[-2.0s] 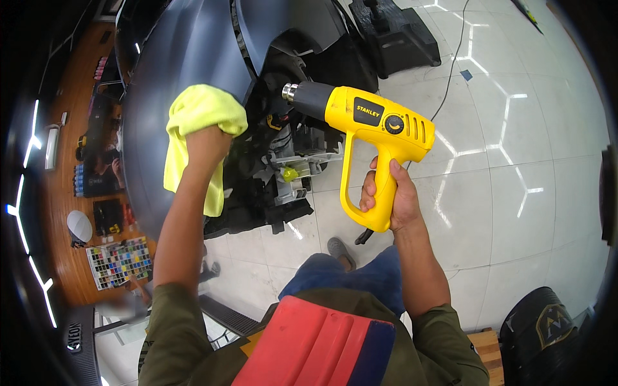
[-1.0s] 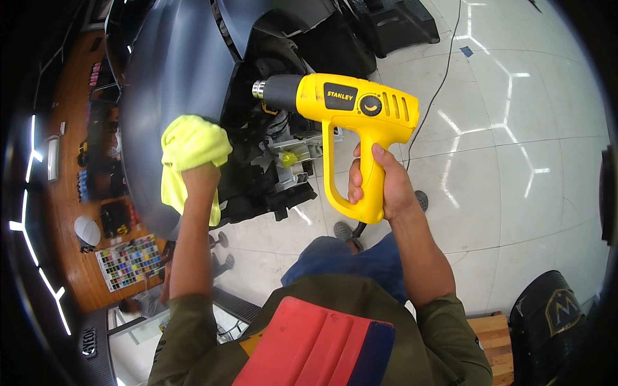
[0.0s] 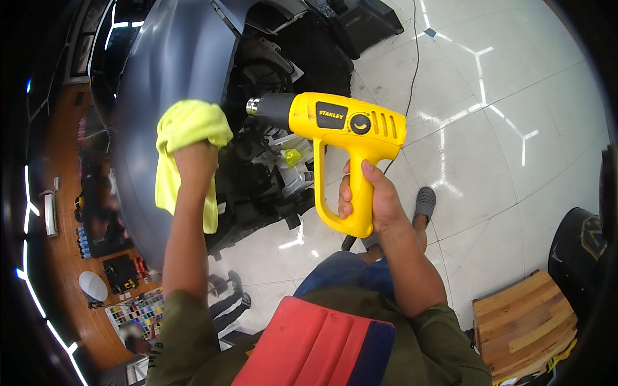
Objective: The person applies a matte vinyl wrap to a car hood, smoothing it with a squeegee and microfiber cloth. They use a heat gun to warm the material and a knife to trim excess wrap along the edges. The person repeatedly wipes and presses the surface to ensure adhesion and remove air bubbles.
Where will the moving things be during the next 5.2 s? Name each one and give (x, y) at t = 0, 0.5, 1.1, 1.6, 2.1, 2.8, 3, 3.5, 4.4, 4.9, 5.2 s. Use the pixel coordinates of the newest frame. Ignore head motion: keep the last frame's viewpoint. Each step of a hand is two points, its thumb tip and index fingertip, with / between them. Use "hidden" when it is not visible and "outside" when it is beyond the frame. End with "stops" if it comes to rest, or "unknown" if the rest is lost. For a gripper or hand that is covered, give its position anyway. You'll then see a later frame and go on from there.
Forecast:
yellow Stanley heat gun: (348, 133) (407, 100) (341, 165) (330, 201) (314, 225) (307, 258) (308, 257) (312, 258) (278, 278) (259, 281) (269, 278)
neon yellow microfiber cloth: (190, 135) (193, 63) (188, 181) (184, 159) (178, 224) (173, 211) (176, 194) (177, 223) (172, 242) (167, 257) (171, 248)
left hand: (210, 132)/(210, 116) (217, 59)/(210, 47) (204, 184)/(202, 167) (200, 170)/(199, 154) (185, 222)/(183, 211) (187, 214)/(180, 200) (192, 199)/(184, 182) (187, 224)/(184, 211) (184, 242)/(179, 232) (177, 255)/(170, 248) (184, 245)/(177, 236)
right hand: (367, 162)/(350, 170) (423, 129)/(402, 137) (361, 194)/(344, 200) (345, 228)/(329, 228) (328, 251)/(317, 249) (323, 279)/(308, 270) (326, 279)/(310, 271) (333, 282)/(318, 272) (297, 298)/(286, 287) (275, 299)/(269, 289) (285, 297)/(277, 287)

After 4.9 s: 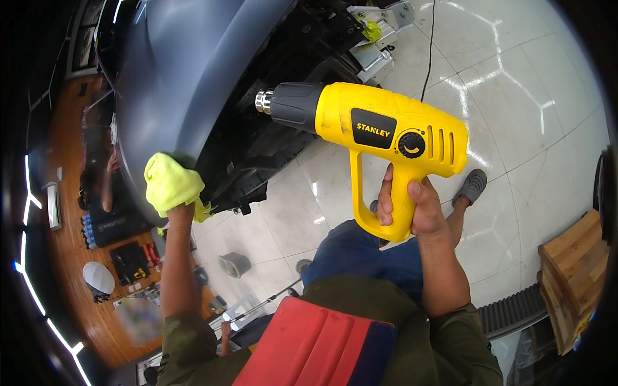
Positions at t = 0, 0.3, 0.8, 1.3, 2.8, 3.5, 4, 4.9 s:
yellow Stanley heat gun: (386, 140) (409, 132) (482, 103) (518, 134) (455, 138) stops
neon yellow microfiber cloth: (174, 183) (183, 149) (236, 20) (326, 223) (351, 177) (306, 107) (298, 90) (305, 74)
red squeegee with blue felt edge: (321, 347) (321, 347) (321, 347) (321, 347) (450, 278) outside outside outside
left hand: (190, 182)/(179, 165) (205, 148)/(197, 122) (277, 33)/(274, 17) (328, 195)/(325, 184) (322, 166)/(309, 155) (256, 86)/(252, 72) (248, 81)/(254, 78) (254, 66)/(256, 64)
right hand: (417, 182)/(391, 177) (440, 168)/(411, 163) (508, 127)/(479, 128) (535, 164)/(515, 165) (394, 71)/(356, 66) outside outside (228, 32)/(230, 14)

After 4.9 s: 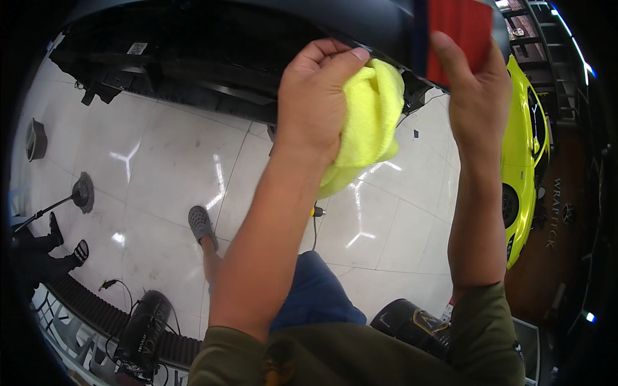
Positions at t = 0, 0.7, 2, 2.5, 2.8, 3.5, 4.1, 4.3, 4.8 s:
neon yellow microfiber cloth: (367, 121) (373, 114) (348, 112) (293, 89) (289, 90) (290, 86) (255, 114) (174, 179) outside
red squeegee with blue felt edge: (454, 41) (430, 38) (384, 11) (440, 4) outside outside outside (227, 24) (344, 245)
left hand: (363, 51)/(357, 48) (365, 54)/(365, 35) (357, 57)/(356, 56) (277, 28)/(282, 20) (276, 19)/(277, 16) (275, 16)/outside (232, 66)/(231, 56) (151, 126)/(161, 117) outside
right hand: (429, 34)/(439, 29) (440, 43)/(453, 32) (394, 49)/(423, 43) (433, 48)/(445, 46) (372, 14)/(399, 20) (348, 2)/outside (330, 5)/(362, 10) (232, 42)/(261, 28) (342, 247)/(348, 246)

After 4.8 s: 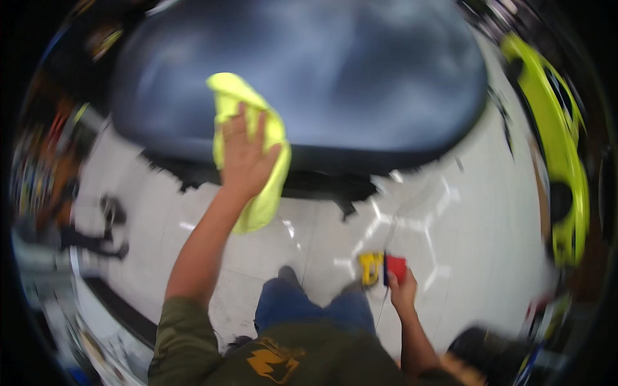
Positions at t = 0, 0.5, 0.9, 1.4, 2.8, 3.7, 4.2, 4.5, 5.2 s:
neon yellow microfiber cloth: (251, 147) (448, 141) (452, 281) (428, 134) (397, 228) (501, 126) (469, 82) (456, 90) (465, 35)
red squeegee with blue felt edge: (395, 269) (429, 267) (448, 255) (423, 168) (573, 210) (557, 193) (488, 113) (372, 72) (346, 64)
left hand: (279, 144)/(262, 110) (461, 140)/(465, 127) (463, 233)/(457, 234) (433, 165)/(417, 123) (390, 217)/(381, 209) (529, 132)/(510, 87) (517, 103)/(514, 88) (397, 72)/(388, 72) (370, 59)/(362, 58)
right hand: (391, 270)/(397, 269) (436, 264)/(436, 266) (465, 250)/(461, 241) (469, 164)/(452, 147) unknown

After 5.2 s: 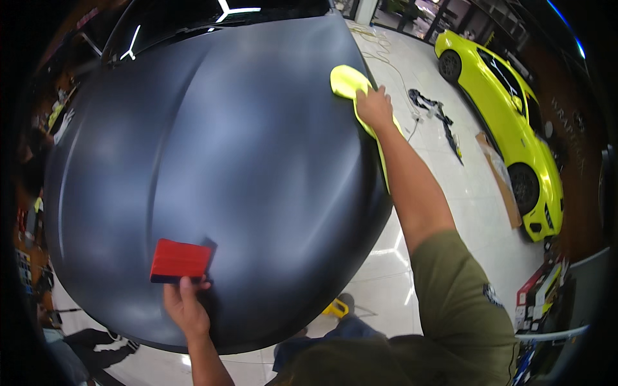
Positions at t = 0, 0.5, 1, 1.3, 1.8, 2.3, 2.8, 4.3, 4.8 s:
neon yellow microfiber cloth: (359, 98) (298, 128) (239, 161) (202, 181) (165, 201) (152, 209) (180, 160) (262, 61) (269, 59)
red squeegee with blue felt edge: (180, 262) (293, 168) (373, 95) (360, 110) (364, 98) (359, 87) (373, 78) (349, 45) (348, 46)
left hand: (183, 277)/(183, 265) (291, 188)/(284, 171) (247, 187)/(225, 170) (213, 212)/(191, 197) (179, 230)/(159, 219) (165, 234)/(146, 226) (184, 185)/(166, 170) (267, 71)/(253, 62) (278, 64)/(262, 56)
right hand: (356, 98)/(366, 92) (324, 175)/(312, 161) (377, 102)/(377, 102) (370, 118)/(370, 119) (371, 103)/(371, 107) (366, 91)/(366, 95) (367, 79)/(367, 82) (350, 51)/(351, 54) (349, 47)/(346, 50)

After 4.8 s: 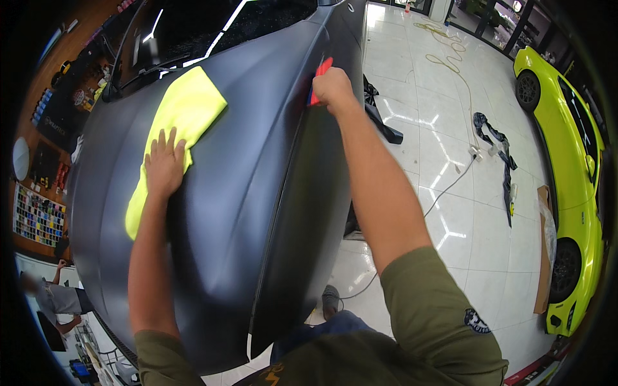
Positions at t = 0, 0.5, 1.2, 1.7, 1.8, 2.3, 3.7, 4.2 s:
neon yellow microfiber cloth: (180, 133) (186, 188) (172, 180) (161, 163) (145, 177) (194, 138) (284, 3) outside
red squeegee with blue felt edge: (320, 79) (297, 105) (332, 81) (318, 69) (321, 75) (393, 134) (478, 118) (478, 118)
left hand: (187, 141)/(177, 127) (196, 209)/(182, 191) (179, 192)/(167, 179) (164, 182)/(151, 174) (151, 196)/(139, 187) (213, 148)/(189, 152) (242, 12)/(252, 26) (179, 20)/(187, 37)
right hand: (321, 81)/(319, 85) (293, 127)/(297, 125) (324, 86)/(320, 89) (318, 69)/(316, 73) (329, 65)/(325, 67) (410, 39)/(392, 27) (268, 4)/(240, 13) outside

